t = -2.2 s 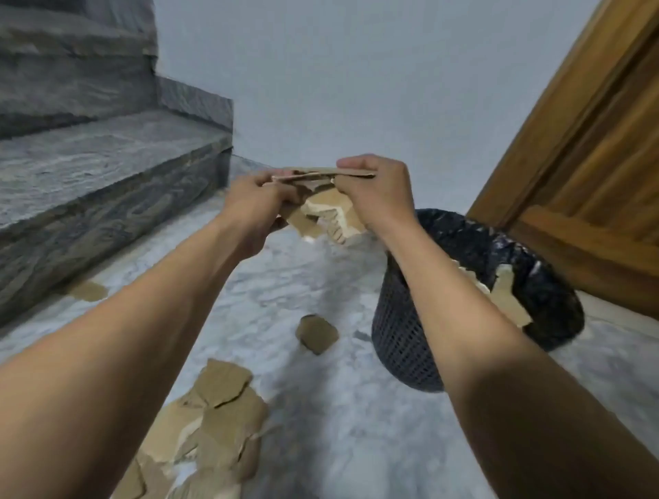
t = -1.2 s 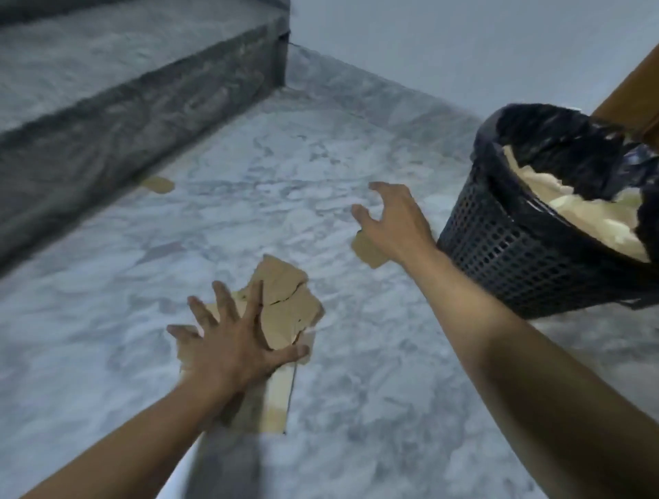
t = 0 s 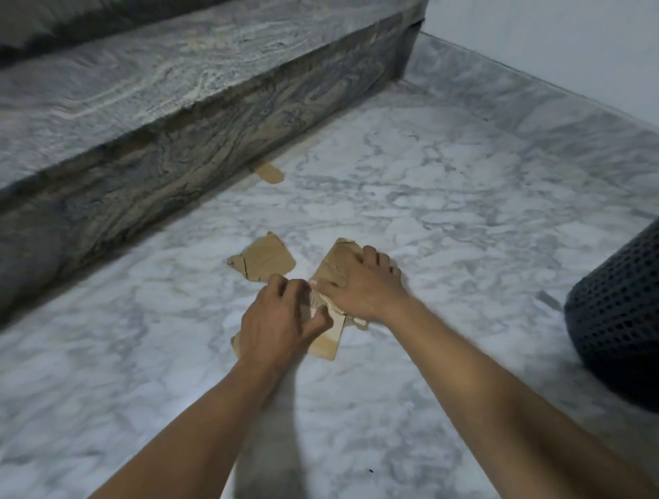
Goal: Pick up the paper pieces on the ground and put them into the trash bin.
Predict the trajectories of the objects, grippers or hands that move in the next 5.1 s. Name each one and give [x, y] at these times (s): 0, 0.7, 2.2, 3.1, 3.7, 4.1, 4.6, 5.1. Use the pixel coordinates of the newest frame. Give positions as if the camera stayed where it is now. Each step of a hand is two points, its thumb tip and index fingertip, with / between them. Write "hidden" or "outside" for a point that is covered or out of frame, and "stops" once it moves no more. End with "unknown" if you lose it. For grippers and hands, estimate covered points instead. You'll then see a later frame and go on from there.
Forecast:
pile of torn cardboard pieces: [332, 298] [332, 275] [456, 306] [386, 352] [609, 240] outside outside outside
squarish cardboard scrap: [264, 257] [301, 201] [362, 267] [357, 275] [478, 148] outside hidden hidden
flat cardboard strip: [237, 344] hidden [308, 309] [308, 309] [308, 309] [308, 309] [308, 309] [339, 313]
jagged cardboard scrap: hidden hidden [399, 343] [399, 343] [399, 343] [399, 343] [399, 343] [375, 332]
left hand: [326, 308]/[305, 290] [324, 223]/[288, 171] [368, 278]/[356, 251] [370, 279]/[339, 262] [500, 128]/[453, 126] outside [550, 133]/[526, 127] [338, 319]/[319, 291]
right hand: [313, 279]/[339, 251] [326, 259]/[375, 236] [436, 280]/[477, 264] [358, 347]/[399, 303] [556, 209]/[611, 130] outside outside [376, 360]/[396, 332]

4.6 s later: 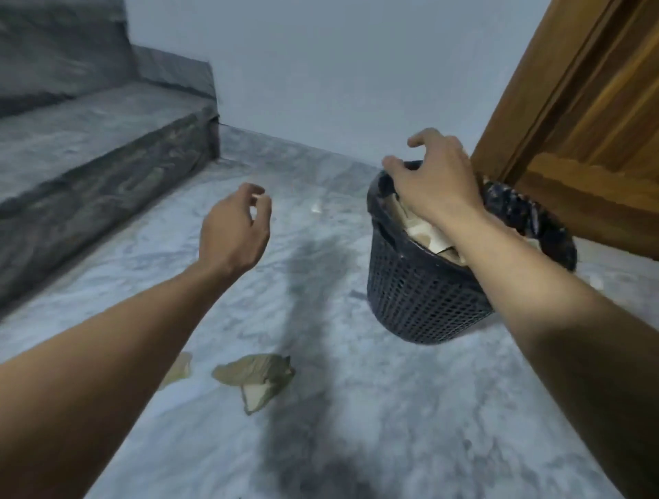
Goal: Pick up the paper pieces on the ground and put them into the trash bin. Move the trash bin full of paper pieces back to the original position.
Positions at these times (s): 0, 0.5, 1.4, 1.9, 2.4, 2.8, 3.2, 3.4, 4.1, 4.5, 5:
black mesh trash bin: [453, 257] [453, 257] [453, 257] [441, 260] [455, 206] outside hidden hidden hidden hidden hidden
flat cardboard strip: [177, 368] [167, 369] [366, 125] hidden hidden hidden hidden hidden hidden hidden hidden
jagged cardboard scrap: [255, 378] [235, 376] [413, 154] hidden hidden hidden hidden hidden hidden hidden hidden
left hand: [265, 193]/[260, 190] [182, 377]/[163, 360] [365, 135]/[345, 139] [399, 198]/[388, 166] [391, 145]/[406, 123] outside unknown
right hand: [389, 148]/[410, 136] [225, 398]/[245, 367] [433, 138]/[427, 144] [542, 227]/[553, 204] [575, 177]/[588, 162] outside unknown

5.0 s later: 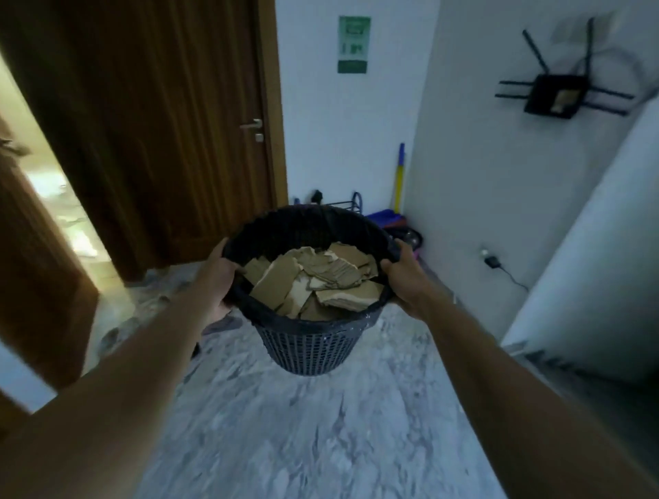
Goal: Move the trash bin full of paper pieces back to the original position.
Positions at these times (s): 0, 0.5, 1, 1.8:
black mesh trash bin: [311, 288] [375, 234] [418, 247] [451, 314]
left hand: [238, 271]/[239, 238] [338, 194]/[340, 184] [401, 214]/[407, 206] [436, 292]/[442, 286]
right hand: [383, 265]/[390, 241] [425, 212]/[438, 206] [451, 247]/[466, 243] [468, 324]/[479, 324]

